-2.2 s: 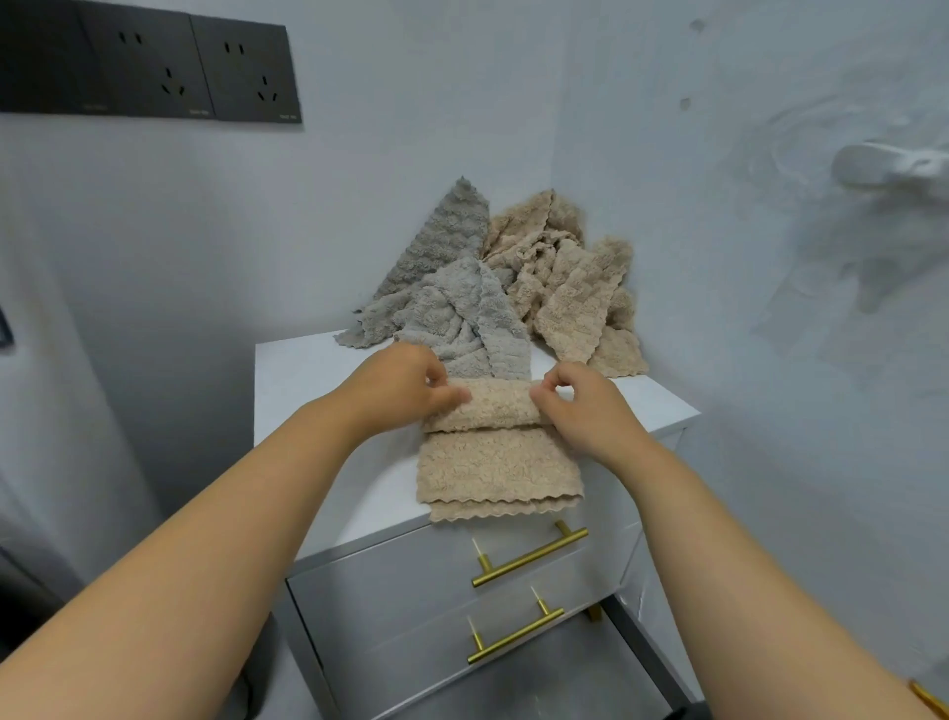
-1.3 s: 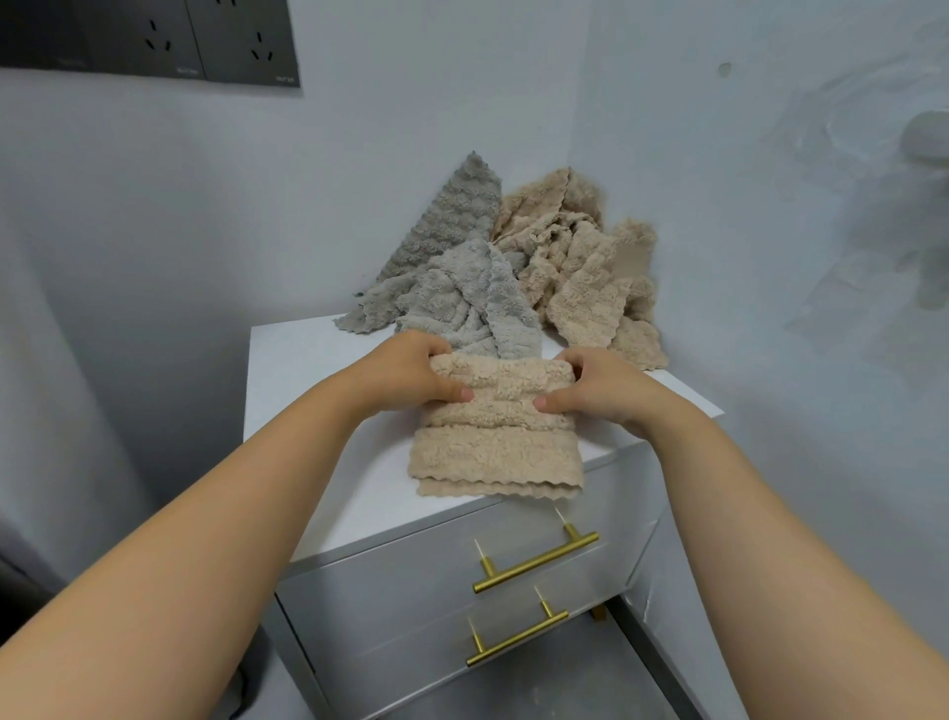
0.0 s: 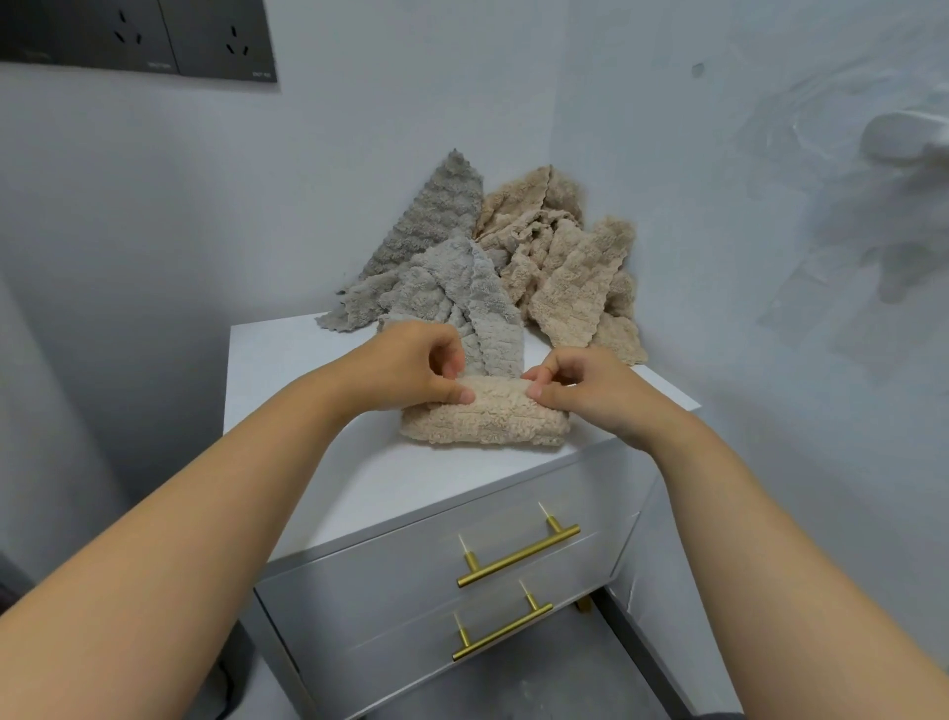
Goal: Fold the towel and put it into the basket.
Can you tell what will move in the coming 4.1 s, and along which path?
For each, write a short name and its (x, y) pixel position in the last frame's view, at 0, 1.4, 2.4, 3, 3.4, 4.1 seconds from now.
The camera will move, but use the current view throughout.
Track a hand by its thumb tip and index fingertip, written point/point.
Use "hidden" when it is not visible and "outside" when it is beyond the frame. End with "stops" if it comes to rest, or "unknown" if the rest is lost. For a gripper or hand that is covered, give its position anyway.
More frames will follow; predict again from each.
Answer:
beige textured towel: (488, 413) outside outside outside outside outside
left hand: (474, 399)/(462, 375) (835, 571)/(822, 552) outside outside outside outside
right hand: (524, 392)/(534, 389) (933, 525)/(904, 482) outside outside outside outside

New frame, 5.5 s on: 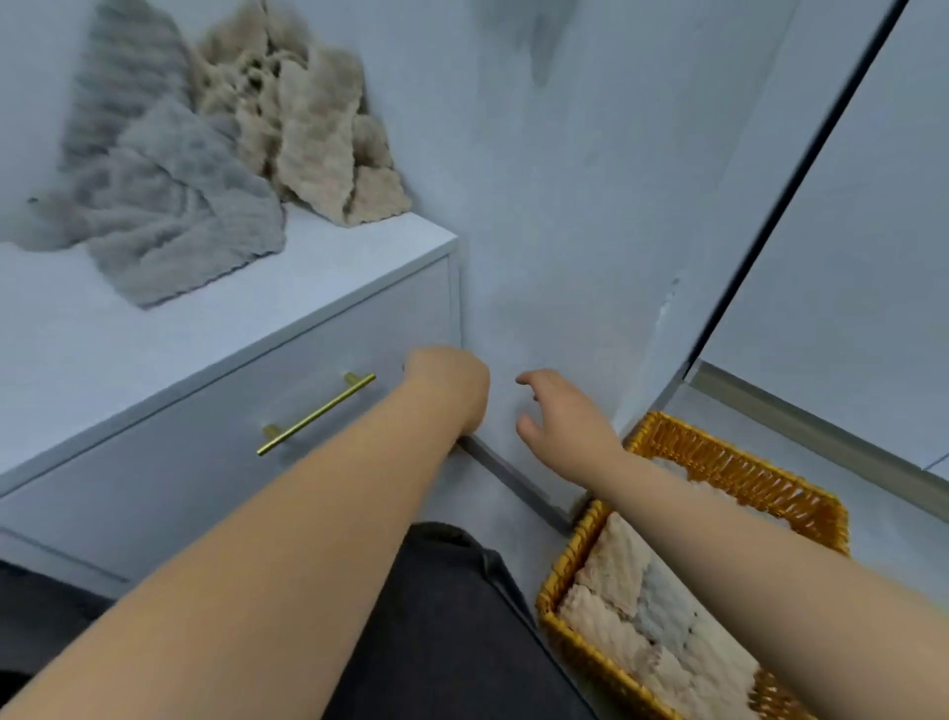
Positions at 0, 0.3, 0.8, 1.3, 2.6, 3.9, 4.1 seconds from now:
gray textured towel: (178, 205) (178, 205) (178, 205) (168, 203) (167, 305) (230, 327) (229, 329)
left hand: (460, 396)/(458, 389) (293, 303)/(288, 275) (166, 282)/(148, 278) (122, 268)/(94, 285) (32, 165)/(122, 265) (160, 311)/(125, 284) (196, 313)/(187, 278)
right hand: (517, 405)/(514, 368) (401, 315)/(398, 280) (234, 257)/(257, 212) (237, 274)/(228, 219) (217, 261)/(253, 288) (357, 261)/(350, 245) (369, 321)/(359, 322)

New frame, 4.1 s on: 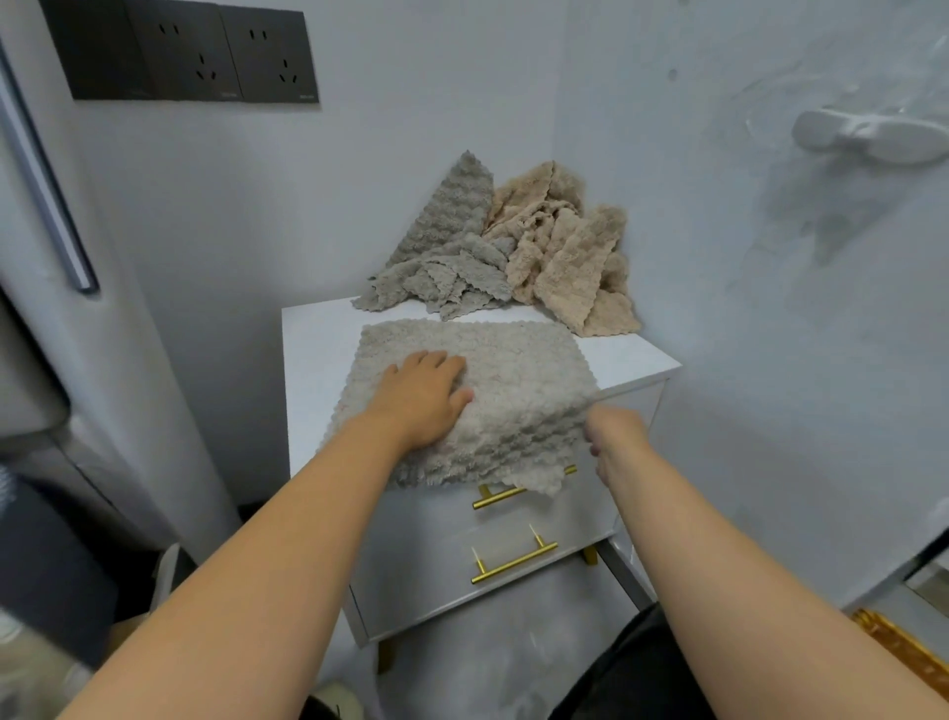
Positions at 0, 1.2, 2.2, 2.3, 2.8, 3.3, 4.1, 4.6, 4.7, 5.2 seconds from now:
gray textured towel: (477, 398) (473, 382) (474, 366) (476, 368) (484, 375) (487, 375) (480, 387) (488, 385) (493, 384) (472, 398)
left hand: (470, 384)/(465, 354) (471, 424)/(448, 439) (372, 335)/(371, 351) (383, 352)/(396, 355) (385, 313)/(373, 333) (433, 340)/(435, 333) (381, 335)/(382, 336) (444, 323)/(446, 286) (480, 354)/(483, 324) (454, 348)/(446, 362)
right hand: (590, 421)/(585, 421) (502, 471)/(515, 427) (567, 312)/(564, 334) (565, 318)/(564, 338) (564, 322)/(578, 337) (557, 334)/(561, 351) (570, 338)/(602, 341) (567, 331)/(578, 325) (577, 317)/(584, 310) (518, 365)/(533, 353)

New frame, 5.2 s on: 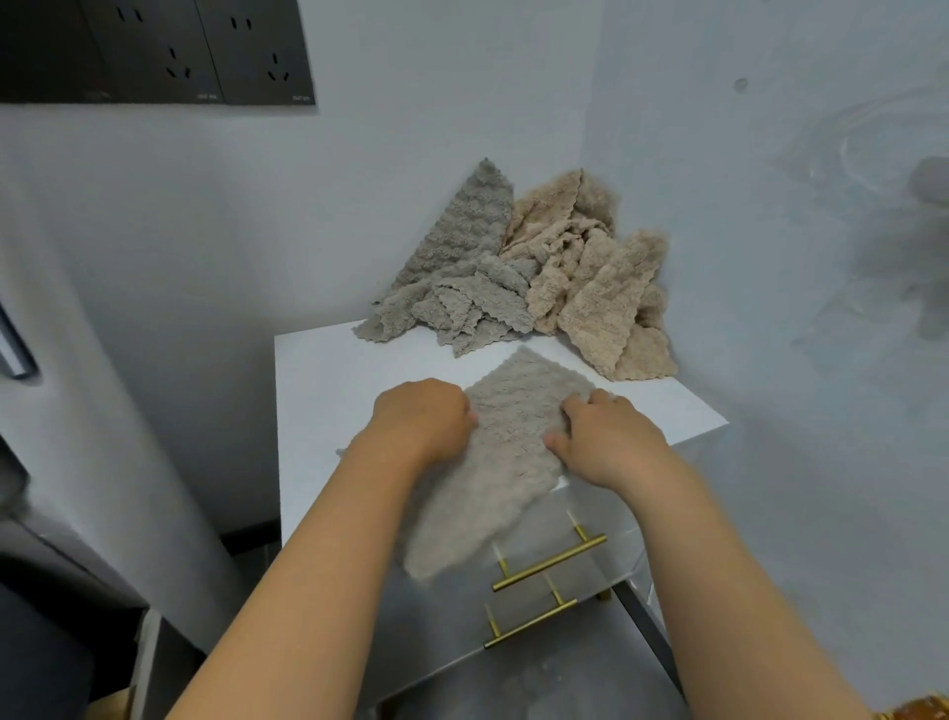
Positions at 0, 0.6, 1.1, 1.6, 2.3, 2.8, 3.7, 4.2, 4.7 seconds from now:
gray textured towel: (489, 453) (519, 474) (517, 466) (516, 463) (511, 468) (513, 482) (515, 485) (510, 426) (514, 434)
left hand: (472, 404)/(461, 415) (510, 416)/(499, 388) (494, 388)/(458, 328) (463, 378)/(432, 325) (436, 386)/(448, 374) (478, 374)/(445, 401) (464, 424)/(456, 409) (453, 366)/(444, 358) (481, 385)/(480, 368)
right hand: (545, 425)/(561, 405) (577, 396)/(581, 379) (560, 364)/(559, 360) (539, 359)/(547, 347) (543, 383)/(537, 371) (528, 376)/(536, 402) (533, 423)/(533, 383) (534, 362)/(547, 341) (542, 386)/(540, 363)

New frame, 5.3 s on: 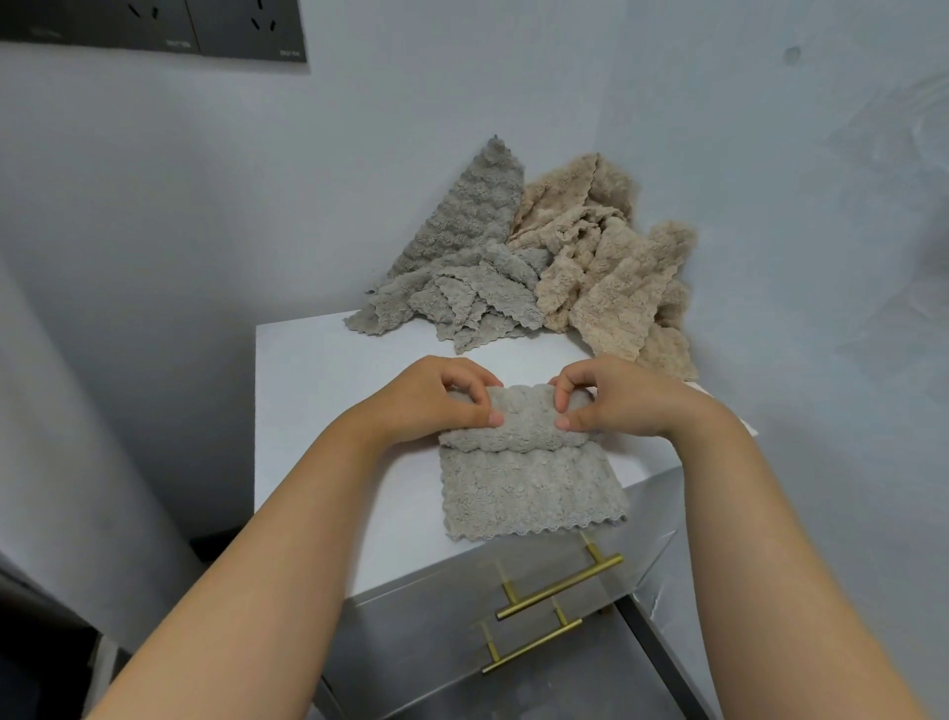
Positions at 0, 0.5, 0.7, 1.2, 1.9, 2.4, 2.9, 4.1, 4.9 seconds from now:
gray textured towel: (528, 462) (525, 448) (526, 422) (516, 382) (520, 420) (524, 412) (606, 405) outside outside
left hand: (503, 423)/(488, 418) (500, 408)/(490, 359) (500, 407)/(493, 351) (470, 384)/(488, 348) (518, 407)/(510, 366) (522, 409)/(495, 385) (588, 406)/(580, 397) outside outside
right hand: (548, 424)/(556, 413) (550, 427)/(556, 399) (547, 393)/(560, 355) (553, 391)/(562, 350) (533, 376)/(522, 385) (536, 381)/(554, 387) (625, 363)/(669, 334) outside outside

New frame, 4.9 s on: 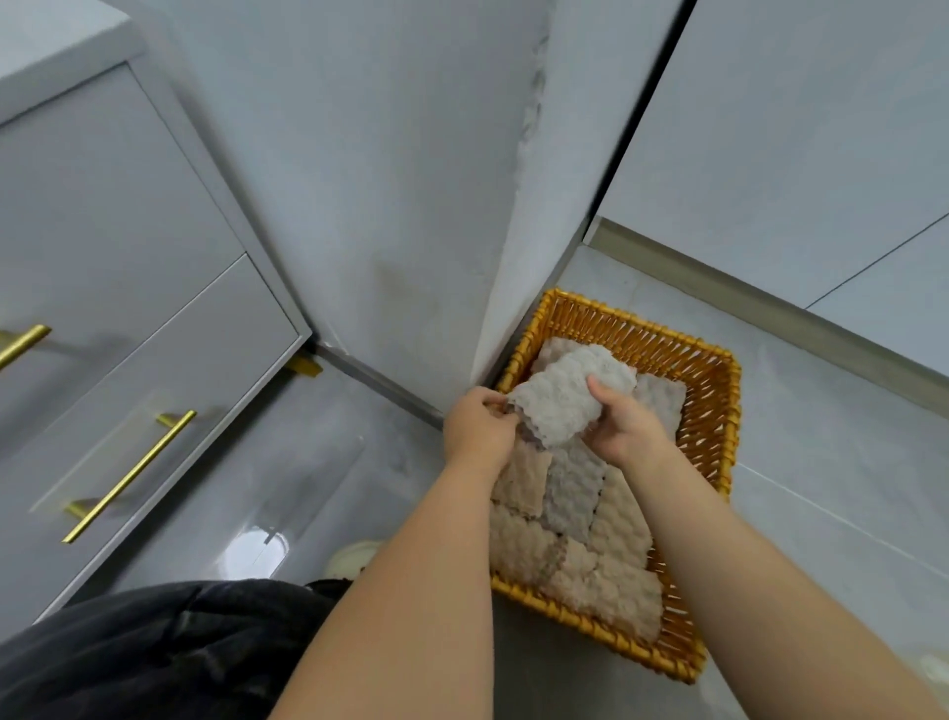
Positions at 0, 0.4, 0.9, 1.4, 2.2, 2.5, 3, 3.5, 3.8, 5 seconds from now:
gray textured towel: (568, 395) (583, 382) (556, 368) (543, 376) (548, 367) (549, 364) (570, 360) (570, 360) hidden hidden
left hand: (515, 409)/(507, 399) (496, 422)/(484, 417) (485, 433)/(488, 440) (479, 437)/(484, 431) (481, 436)/(487, 433) (475, 435)/(488, 430) (477, 430)/(483, 431) (287, 379)/(289, 369) outside/(45, 212) outside
right hand: (579, 380)/(576, 377) (593, 358)/(609, 369) (579, 343)/(598, 356) (551, 343)/(554, 334) (533, 365)/(545, 338) (533, 361)/(551, 342) (510, 375)/(513, 365) (432, 348)/(451, 372) (230, 222)/(251, 241) outside

